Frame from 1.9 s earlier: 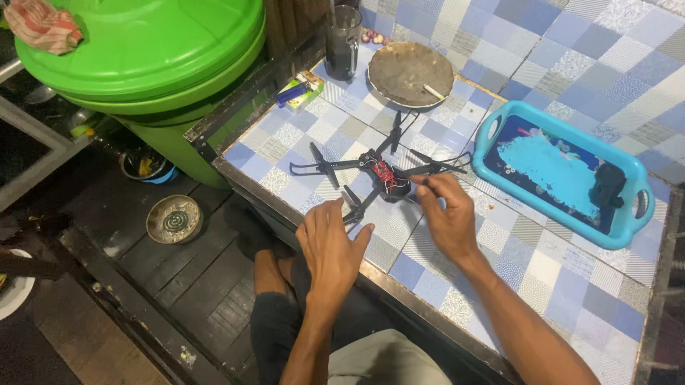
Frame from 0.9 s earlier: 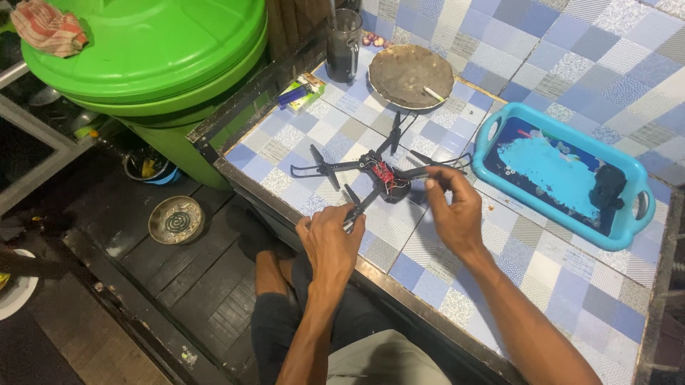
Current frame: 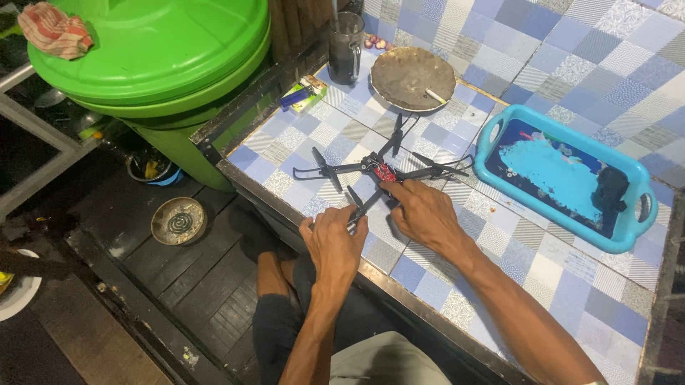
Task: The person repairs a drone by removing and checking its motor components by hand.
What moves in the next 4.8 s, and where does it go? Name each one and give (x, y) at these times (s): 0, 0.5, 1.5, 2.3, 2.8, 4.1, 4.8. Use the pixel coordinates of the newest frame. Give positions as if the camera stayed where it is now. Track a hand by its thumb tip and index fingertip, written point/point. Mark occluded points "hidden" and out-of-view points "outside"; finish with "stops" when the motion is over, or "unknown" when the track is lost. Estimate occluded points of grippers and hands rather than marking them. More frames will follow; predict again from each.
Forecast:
black quadcopter drone with exposed red circuit board: (383, 174) (382, 175) (373, 171) stops
small precision screwdriver: hidden hidden hidden (411, 193) (362, 199) (355, 201) (356, 202)
right hand: (401, 209)/(386, 183) (386, 211)/(415, 175) (380, 195)/(392, 168) (399, 201)/(409, 179) (371, 196)/(366, 185) (356, 201)/(351, 177) (360, 197)/(352, 180)

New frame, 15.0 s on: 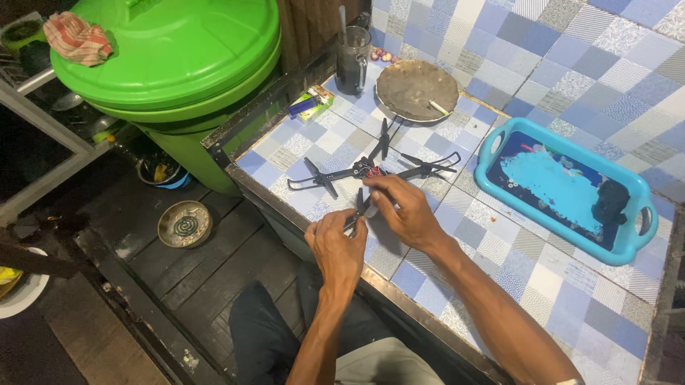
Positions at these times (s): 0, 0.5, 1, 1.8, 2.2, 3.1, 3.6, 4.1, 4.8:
black two-blade propeller: (360, 203) (354, 212) (352, 216) hidden hidden hidden hidden hidden (550, 156)
left hand: (362, 219)/(354, 213) (360, 221)/(348, 210) (360, 220)/(348, 211) (359, 220)/(349, 212) (358, 221)/(350, 212) (359, 224)/(312, 196) (352, 226)/(315, 201) (364, 234)/(334, 200) (360, 228)/(344, 208)
right hand: (374, 196)/(367, 183) (362, 220)/(353, 209) (370, 214)/(353, 211) (366, 216)/(356, 211) (365, 216)/(357, 210) (546, 144)/(544, 140) (537, 147)/(537, 144) (522, 146)/(521, 140) (417, 231)/(407, 222)

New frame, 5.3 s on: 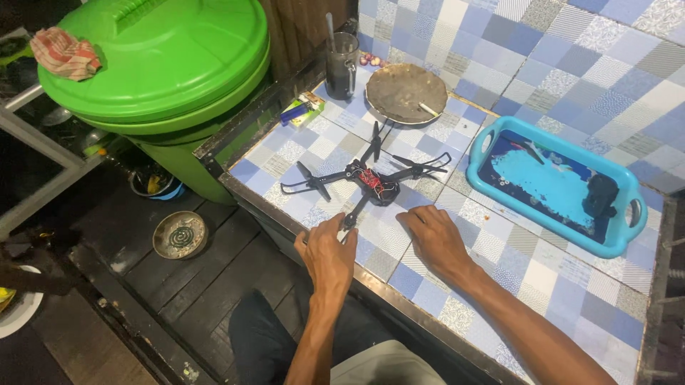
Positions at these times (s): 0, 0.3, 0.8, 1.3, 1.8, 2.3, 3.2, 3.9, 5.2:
left hand: (354, 232)/(341, 216) (355, 232)/(340, 214) (359, 238)/(340, 212) (358, 237)/(341, 213) (352, 234)/(339, 214) (355, 234)/(343, 216) (363, 228)/(349, 210) (365, 220)/(356, 211) (365, 214)/(355, 207)
right hand: (409, 228)/(401, 217) (407, 226)/(403, 215) (408, 226)/(406, 212) (372, 228)/(369, 215) (373, 224)/(369, 207) (375, 222)/(375, 212) (387, 219)/(389, 210) (395, 215)/(399, 206) (399, 213)/(401, 204)

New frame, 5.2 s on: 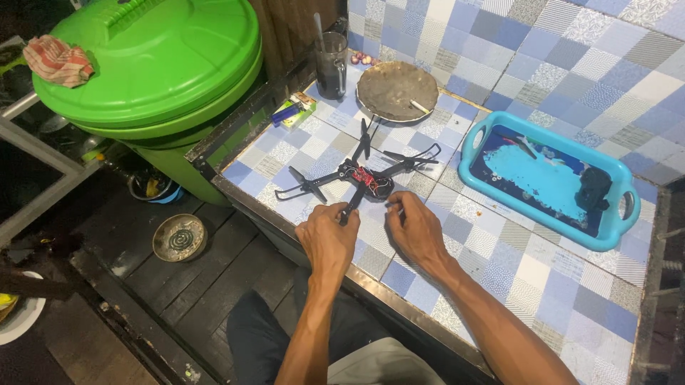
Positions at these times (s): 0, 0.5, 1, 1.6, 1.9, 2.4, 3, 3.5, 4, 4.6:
left hand: (355, 213)/(346, 207) (352, 210)/(343, 208) (346, 213)/(347, 209) (347, 216)/(356, 216) (351, 218)/(358, 213) (355, 219)/(362, 213) (364, 212)/(366, 220) (352, 213)/(362, 220) (343, 216)/(346, 217) (358, 212)/(374, 212)
right hand: (390, 210)/(392, 202) (390, 210)/(392, 201) (398, 204)/(399, 196) (401, 202)/(401, 196) (390, 208)/(390, 201) (376, 226)/(374, 219) (379, 225)/(378, 219) (383, 222)/(381, 217) (384, 219)/(381, 214) (381, 222)/(378, 212)

